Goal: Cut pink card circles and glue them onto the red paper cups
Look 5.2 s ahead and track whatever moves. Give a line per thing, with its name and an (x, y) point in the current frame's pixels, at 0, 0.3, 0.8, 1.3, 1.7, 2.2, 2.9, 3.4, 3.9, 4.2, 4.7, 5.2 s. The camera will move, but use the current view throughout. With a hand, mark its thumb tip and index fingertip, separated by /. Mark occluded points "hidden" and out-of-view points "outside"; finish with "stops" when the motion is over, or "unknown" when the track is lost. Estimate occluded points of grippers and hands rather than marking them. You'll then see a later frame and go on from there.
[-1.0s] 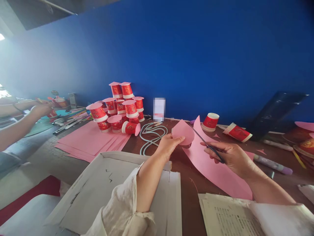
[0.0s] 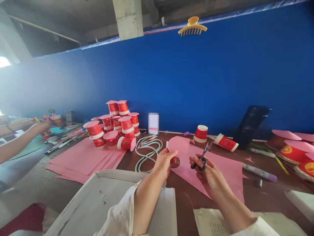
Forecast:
black-handled scissors: (203, 157) (197, 157) (198, 155) (196, 157) stops
pink card circle: (179, 145) (177, 145) (183, 139) (180, 141) stops
left hand: (179, 150)/(176, 151) (179, 149)/(176, 150) (182, 144)/(180, 144) stops
right hand: (193, 156)/(195, 154) (192, 158)/(191, 153) (196, 155)/(193, 153) (193, 156)/(190, 154) stops

